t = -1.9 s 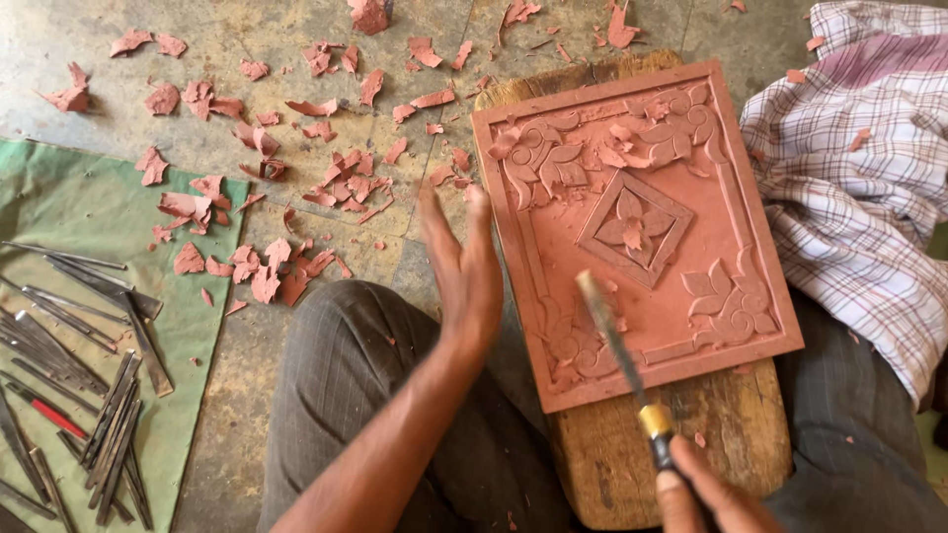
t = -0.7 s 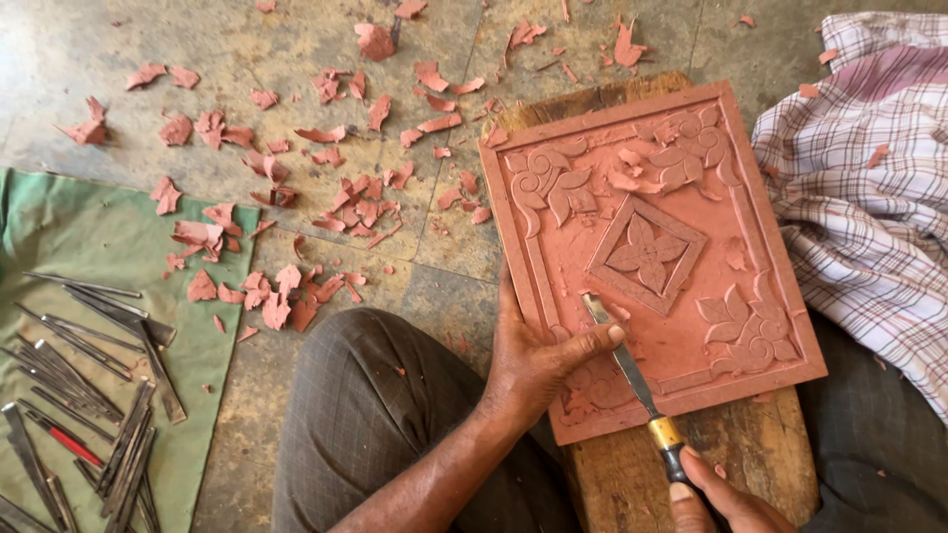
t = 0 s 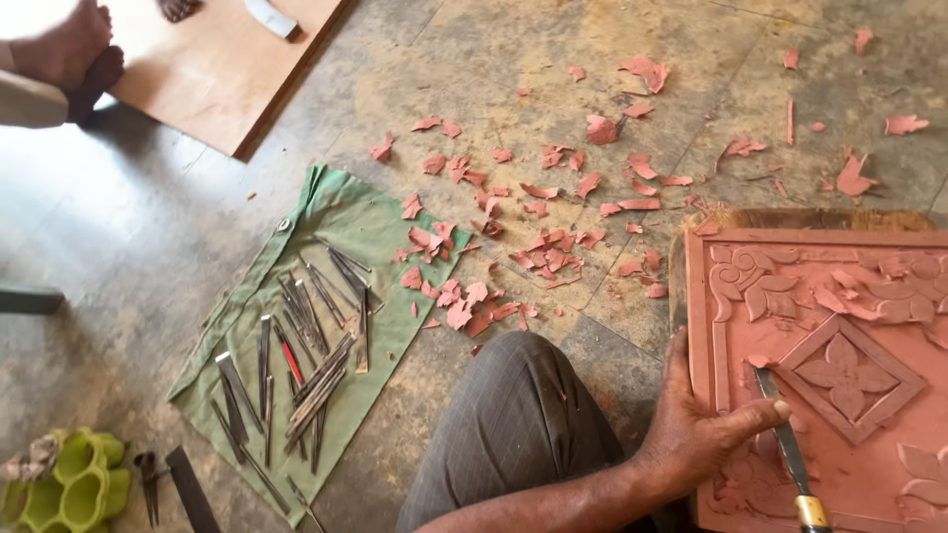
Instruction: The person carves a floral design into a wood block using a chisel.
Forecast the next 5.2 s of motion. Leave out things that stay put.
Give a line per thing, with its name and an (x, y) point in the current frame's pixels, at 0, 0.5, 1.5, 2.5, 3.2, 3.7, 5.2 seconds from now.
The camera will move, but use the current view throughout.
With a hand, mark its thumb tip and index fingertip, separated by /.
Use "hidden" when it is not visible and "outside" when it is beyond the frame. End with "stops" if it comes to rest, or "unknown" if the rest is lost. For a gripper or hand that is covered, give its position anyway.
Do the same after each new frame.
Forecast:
chisel with black handle and yellow ferrule: outside (850, 501) (828, 503) outside outside outside outside
reddish carved floral wood block: (841, 382) (855, 380) (892, 406) (816, 446) (913, 399) (918, 407) (905, 401)
left hand: (772, 411)/(707, 333) (767, 410)/(730, 352) (806, 429)/(741, 345) (707, 392)/(694, 368) (843, 478)/(784, 352) (840, 473)/(779, 349) (823, 471)/(760, 343)

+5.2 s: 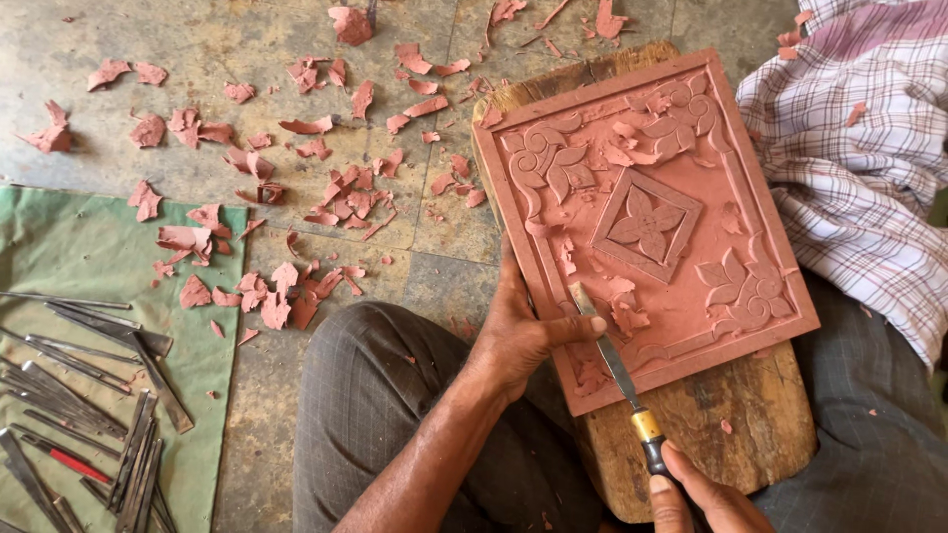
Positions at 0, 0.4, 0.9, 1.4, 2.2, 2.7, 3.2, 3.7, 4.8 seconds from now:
chisel with black handle and yellow ferrule: (637, 409) (641, 412) (628, 400) (619, 329) (626, 387) (627, 378) (609, 347) (626, 389) (609, 333)
left hand: (600, 325)/(530, 223) (600, 326)/(535, 219) (593, 317)/(535, 219) (584, 289)/(514, 225) (594, 308)/(542, 226) (596, 309)/(538, 223) (563, 277)/(533, 222) (521, 212)/(452, 185) (577, 252)/(511, 182)
right hand: (659, 479)/(671, 453) (658, 485)/(665, 455) (648, 471)/(658, 440) (626, 415)/(641, 376) (644, 460)/(656, 418) (646, 454)/(657, 417) (623, 406)/(639, 373) (642, 483)/(645, 438) (621, 384)/(631, 353)

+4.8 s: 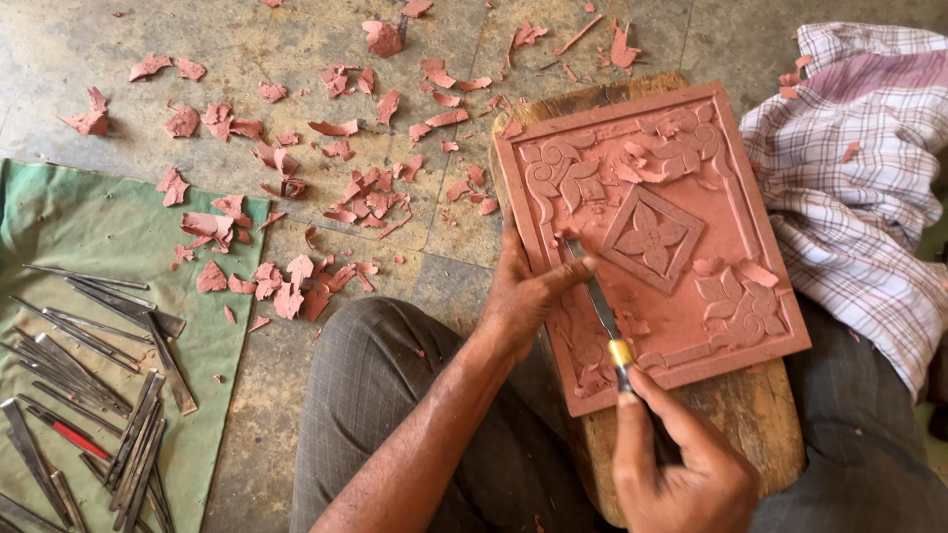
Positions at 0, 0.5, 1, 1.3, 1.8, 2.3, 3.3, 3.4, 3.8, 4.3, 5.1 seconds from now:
chisel with black handle and yellow ferrule: (618, 342) (620, 372) (614, 341) (616, 349) (623, 322) (633, 396) (641, 369) (638, 369) (634, 347) (630, 308) (633, 388)
left hand: (590, 265)/(531, 197) (591, 293)/(528, 200) (586, 272)/(530, 203) (590, 281)/(533, 199) (579, 262)/(520, 206) (588, 284)/(514, 216) (607, 300)/(535, 211) (609, 297)/(531, 212) (604, 276)/(529, 209) (598, 254)/(531, 204) (605, 301)/(537, 212)
right hand: (627, 391)/(638, 362) (632, 445)/(644, 410) (623, 408)/(633, 382) (625, 417)/(640, 386) (647, 376)/(657, 342) (647, 465)/(655, 432) (651, 436)/(667, 399) (649, 429)/(663, 394) (649, 398)/(658, 369) (645, 356)/(651, 327) (648, 448)/(659, 418)

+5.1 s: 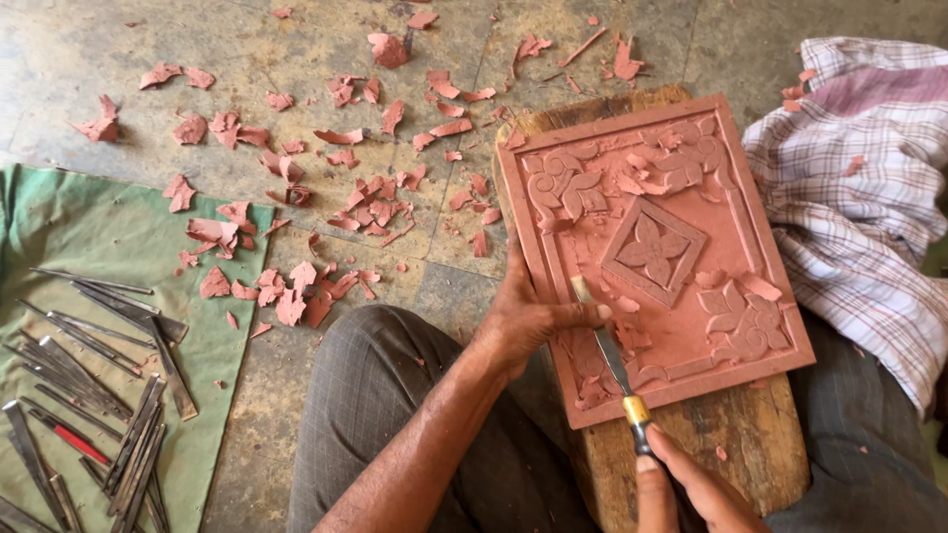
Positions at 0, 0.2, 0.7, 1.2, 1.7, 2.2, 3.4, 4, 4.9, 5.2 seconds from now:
chisel with black handle and yellow ferrule: (630, 395) (629, 384) (624, 374) (620, 348) (623, 358) (623, 351) (663, 317) (617, 394) (601, 332) (640, 388)
left hand: (601, 309)/(534, 218) (601, 303)/(538, 216) (598, 303)/(538, 223) (598, 292)/(552, 222) (595, 292)/(537, 216) (594, 293)/(535, 213) (585, 260)/(491, 184) (539, 270)/(461, 216) (535, 250)/(501, 213) (567, 311)/(507, 248)
right hand: (643, 456)/(655, 426) (640, 453)/(654, 418) (638, 446)/(646, 404) (633, 435)/(640, 392) (632, 428)/(635, 391) (633, 435)/(637, 392) (664, 427)/(673, 382) (633, 457)/(642, 428) (619, 403)/(630, 367) (665, 462)/(658, 439)

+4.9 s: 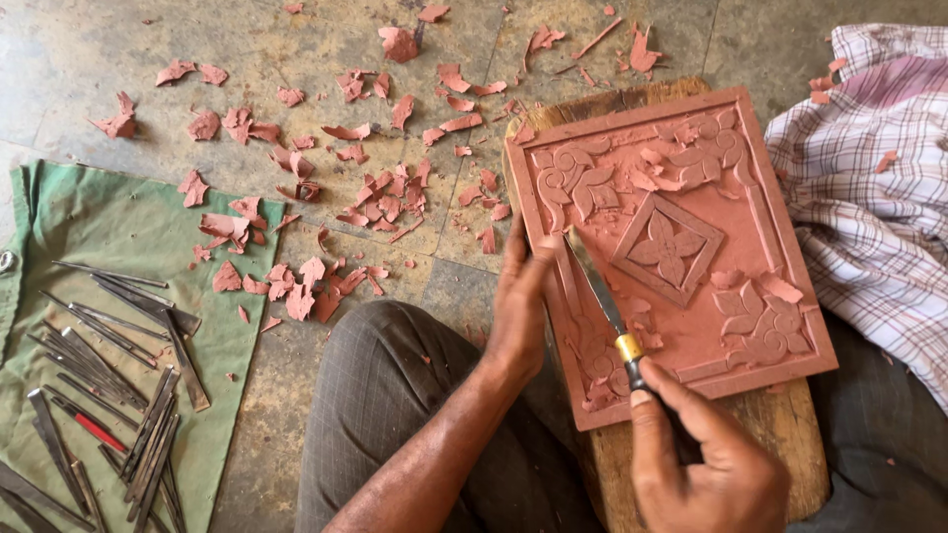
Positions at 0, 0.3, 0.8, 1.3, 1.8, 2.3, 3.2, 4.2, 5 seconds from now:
chisel with black handle and yellow ferrule: (622, 335) (662, 391) (634, 395) (632, 367) (637, 391) (646, 382) (656, 425) (706, 417) (759, 378)
reddish carved floral wood block: (670, 255) (670, 252) (674, 253) (675, 257) (674, 261) (669, 260) (673, 263) (681, 260) (649, 250)
left hand: (553, 248)/(517, 209) (586, 312)/(523, 245) (609, 321)/(547, 234) (606, 303)/(552, 234) (609, 316)/(556, 236) (617, 333)/(534, 239) (627, 333)/(563, 239) (626, 354)/(537, 240) (706, 439)/(707, 352)
right hand: (641, 409)/(653, 372) (688, 469)/(681, 444) (650, 465)/(656, 433) (644, 456)/(656, 411) (659, 479)/(662, 425) (674, 477)/(674, 425) (672, 491)/(676, 456) (720, 498)/(728, 472) (818, 425)/(805, 390)

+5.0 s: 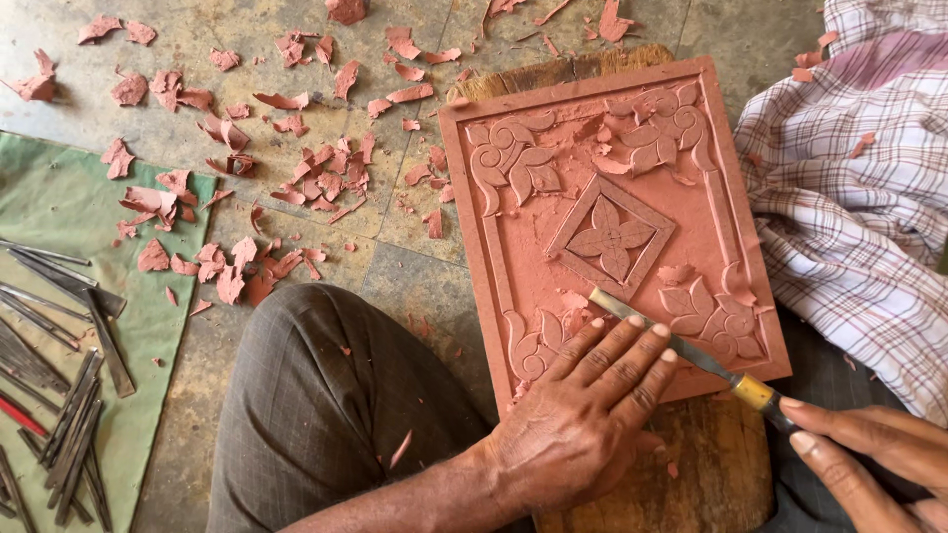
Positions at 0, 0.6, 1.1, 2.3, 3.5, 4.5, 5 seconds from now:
chisel with black handle and yellow ferrule: (738, 382) (717, 361) (701, 347) (683, 335) (662, 388) (645, 373) (645, 415)
left hand: (663, 450)/(669, 353) (657, 426)/(647, 336) (660, 423)/(637, 325) (658, 407)/(612, 304) (622, 423)/(607, 333) (617, 406)/(598, 332) (610, 415)/(593, 370)
right hand: (799, 437)/(787, 398) (782, 409)/(771, 374) (761, 393)/(748, 354) (739, 379)/(729, 346) (728, 460)/(720, 415) (698, 458)/(703, 410) (672, 480)/(679, 451)

